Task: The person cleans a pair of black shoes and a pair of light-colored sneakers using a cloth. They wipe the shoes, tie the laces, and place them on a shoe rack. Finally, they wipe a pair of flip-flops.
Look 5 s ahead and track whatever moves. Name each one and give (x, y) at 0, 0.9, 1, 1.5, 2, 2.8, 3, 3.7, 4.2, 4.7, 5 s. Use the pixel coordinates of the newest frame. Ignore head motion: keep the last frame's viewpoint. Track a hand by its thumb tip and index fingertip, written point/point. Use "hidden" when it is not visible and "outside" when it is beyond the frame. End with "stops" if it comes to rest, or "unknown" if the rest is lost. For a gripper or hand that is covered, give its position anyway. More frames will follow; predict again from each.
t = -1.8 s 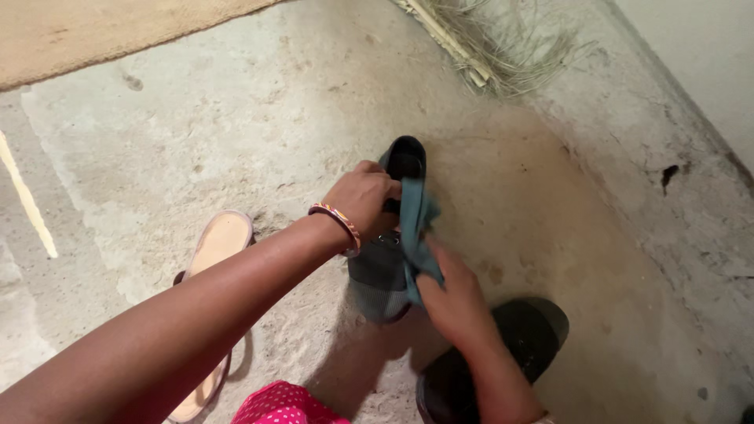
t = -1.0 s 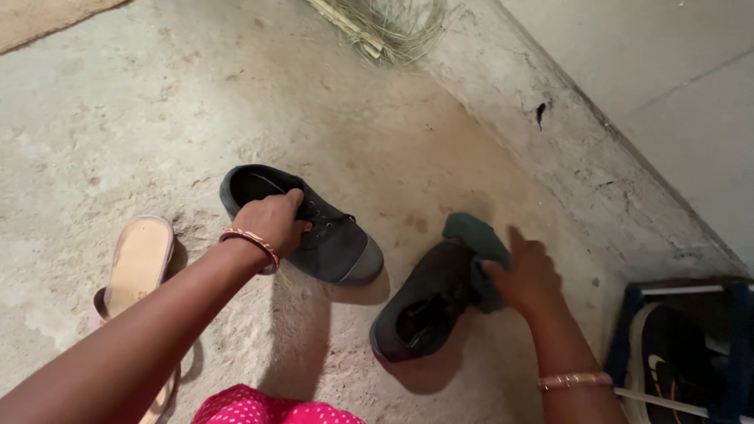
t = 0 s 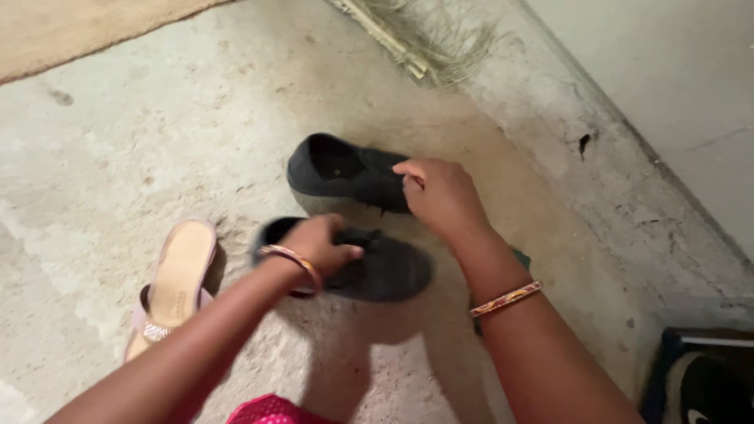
black lace-up shoe: (351, 261) (357, 271) (362, 268) (377, 262) (425, 226) (382, 200) (386, 195) (388, 238) (384, 238) (392, 233) (391, 223)
black lace-up shoe: (359, 174) (363, 200) (359, 211) (350, 218) (356, 220) (321, 176) (320, 184) (317, 202) (322, 205) stops
left hand: (356, 252)/(340, 233) (317, 223)/(315, 219) (333, 252)/(328, 248) (305, 299)/(322, 278) (324, 277)/(334, 275) (318, 254)/(334, 237) (312, 261)/(324, 248) (332, 296)/(326, 274) (306, 261)/(335, 197) (317, 248)/(336, 202) (313, 257)/(335, 201)
right hand: (409, 179)/(401, 167) (398, 261)/(388, 240) (404, 250)/(389, 237) (337, 318)/(368, 298) (419, 280)/(428, 264) (397, 246)/(393, 245) (392, 230)/(410, 233) (395, 307)/(400, 281) (408, 246)/(403, 253) (437, 215)/(428, 224) (420, 226)/(421, 228)

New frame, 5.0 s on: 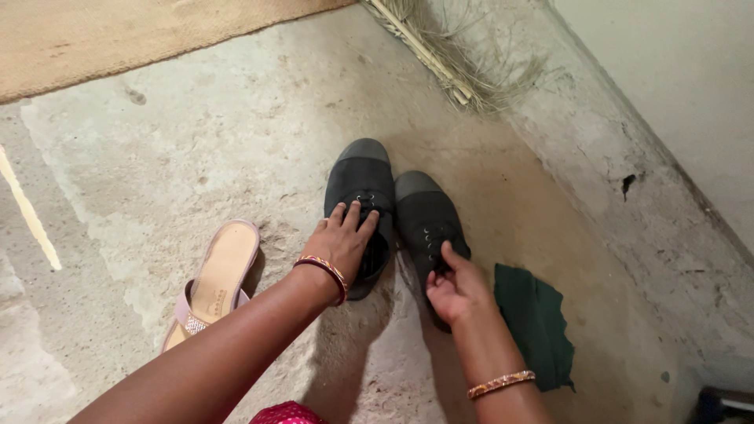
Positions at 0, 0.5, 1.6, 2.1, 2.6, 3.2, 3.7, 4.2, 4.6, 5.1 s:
black lace-up shoe: (431, 239) (529, 164) (492, 205) (445, 243) stops
black lace-up shoe: (359, 212) (359, 212) (359, 212) (357, 214) (388, 263) (392, 260) (392, 263) (482, 272) (501, 224) (503, 261)
left hand: (344, 263)/(371, 210) (349, 256)/(370, 211) (353, 249)/(371, 210) (351, 233)/(369, 199) (349, 230)/(354, 207) (355, 230)/(361, 215) (345, 213)/(350, 191) (329, 202)/(323, 165) stops
right hand: (449, 243)/(448, 246) (547, 226)/(533, 216) (517, 232)/(499, 220) (446, 241)/(474, 219) (387, 296)/(419, 318) (412, 255)/(398, 258) (428, 248)/(431, 246) (463, 246)/(454, 233) (484, 217)/(471, 202) (504, 232)/(487, 211)

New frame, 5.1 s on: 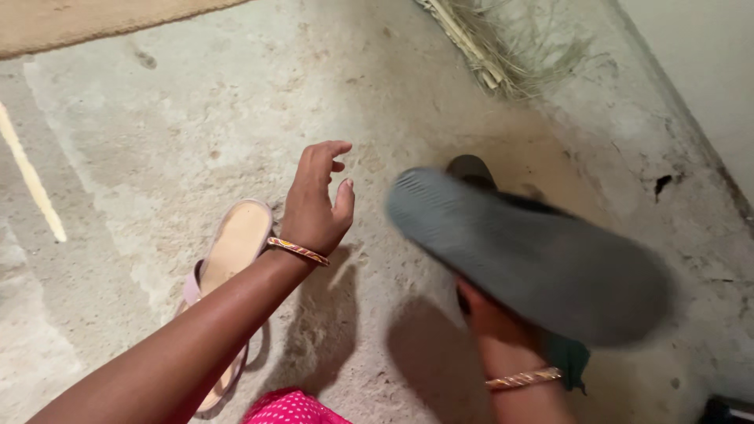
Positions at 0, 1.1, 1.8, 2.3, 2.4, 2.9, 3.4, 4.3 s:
black lace-up shoe: (474, 174) (496, 235) (536, 261) (513, 243) (501, 252) (435, 289) (429, 292) (466, 258)
black lace-up shoe: (530, 257) (416, 234) (407, 226) (408, 218) (405, 223) (359, 235) (367, 241) (382, 232)
teal cloth: (569, 362) (569, 362) (576, 328) (562, 320) (571, 314) (429, 243) (423, 205) (535, 204)
left hand: (347, 185)/(348, 145) (420, 263)/(417, 193) (425, 271)/(448, 244) (440, 317)/(439, 290) (425, 319)/(421, 298) (378, 291)/(379, 282) (385, 287)/(395, 282) (390, 285)/(401, 279)
right hand: (532, 226)/(515, 203) (464, 288)/(483, 269) (517, 302)/(537, 272) (533, 318)/(557, 293) (546, 305)/(563, 284) (410, 271)/(428, 232) (430, 220)/(434, 176) (467, 275)/(476, 229)

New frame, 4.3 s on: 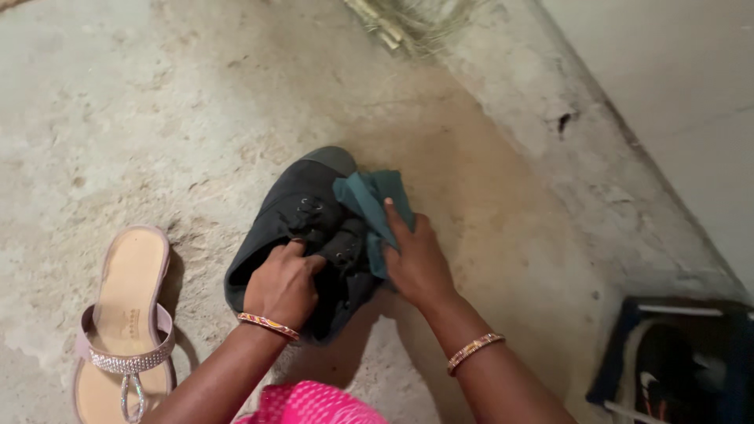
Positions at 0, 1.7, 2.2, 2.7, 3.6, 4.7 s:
black lace-up shoe: (344, 265) (615, 321) (592, 385) outside (517, 292) (465, 261)
black lace-up shoe: (289, 224) (537, 195) (569, 242) (528, 290) (421, 209) (386, 273)
teal cloth: (377, 212) hidden outside outside outside (419, 283)
left hand: (307, 280)/(319, 270) (607, 332)/(640, 308) (623, 384)/(638, 376) outside (505, 314)/(504, 291) (522, 178)/(475, 156)
right hand: (388, 250)/(389, 202) outside outside outside outside (465, 289)/(471, 247)

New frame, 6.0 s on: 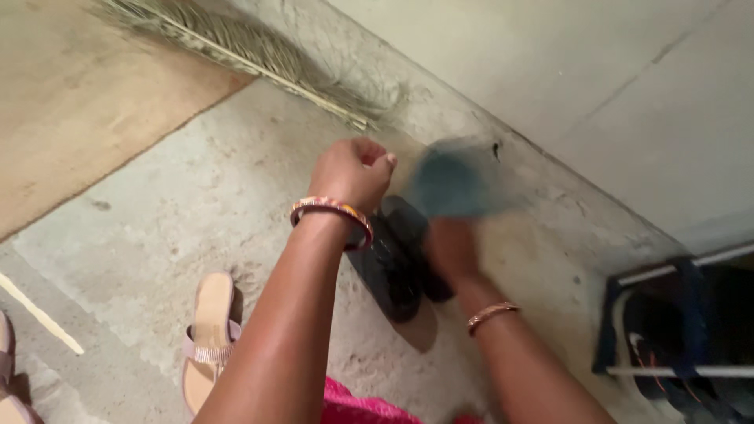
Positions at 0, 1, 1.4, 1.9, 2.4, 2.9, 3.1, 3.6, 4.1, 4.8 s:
teal cloth: (454, 183) (485, 262) stops
left hand: (392, 159)/(382, 162) (398, 189)/(393, 187) (367, 237)/(373, 236) (385, 245)/(389, 240) (368, 239)/(369, 240) (388, 244)/(396, 236) (412, 235)/(425, 231) (439, 232)/(445, 232) (435, 226)/(435, 226) (422, 218)/(423, 218)
right hand: (438, 229)/(439, 225) (471, 259)/(475, 256) (422, 248)/(417, 235) (409, 247)/(413, 243) (413, 254)/(417, 254) (446, 247)/(451, 242) (456, 250)/(461, 247) (451, 255)/(452, 261) (474, 242)/(470, 248) (474, 236)/(471, 242)

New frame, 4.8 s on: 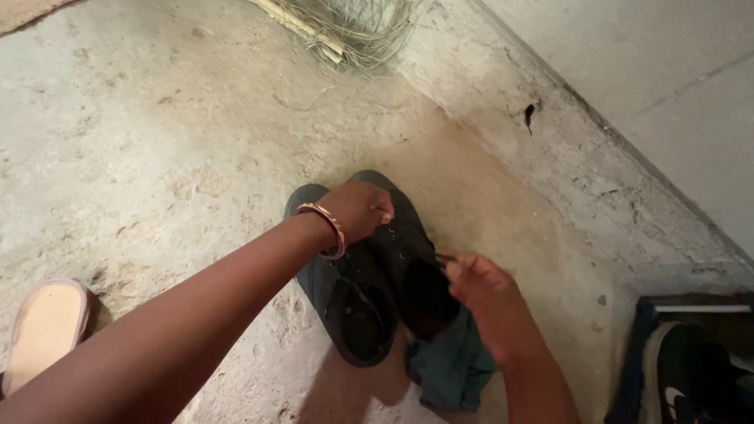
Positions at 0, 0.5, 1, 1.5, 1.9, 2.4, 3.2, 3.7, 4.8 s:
black lace-up shoe: (406, 253) (406, 253) (406, 253) (406, 253) (406, 253) (406, 238) (498, 302) (525, 383) (557, 278)
teal cloth: (454, 359) (454, 359) (454, 359) (454, 359) (463, 347) (497, 338) (598, 337) outside hidden
left hand: (382, 218)/(385, 217) (396, 261)/(393, 242) (404, 248)/(404, 238) (423, 234)/(414, 238) (429, 201)/(424, 197) (447, 329)/(446, 309) (520, 297)/(533, 282) (588, 397)/(612, 339) (575, 200)/(562, 200)
right hand: (454, 265)/(447, 270) (455, 253)/(451, 253) (451, 260)/(450, 263) (456, 255)/(456, 256) (451, 334)/(496, 284) (510, 331)/(514, 315) (555, 295)/(541, 264) outside/(563, 379) outside/(644, 419)

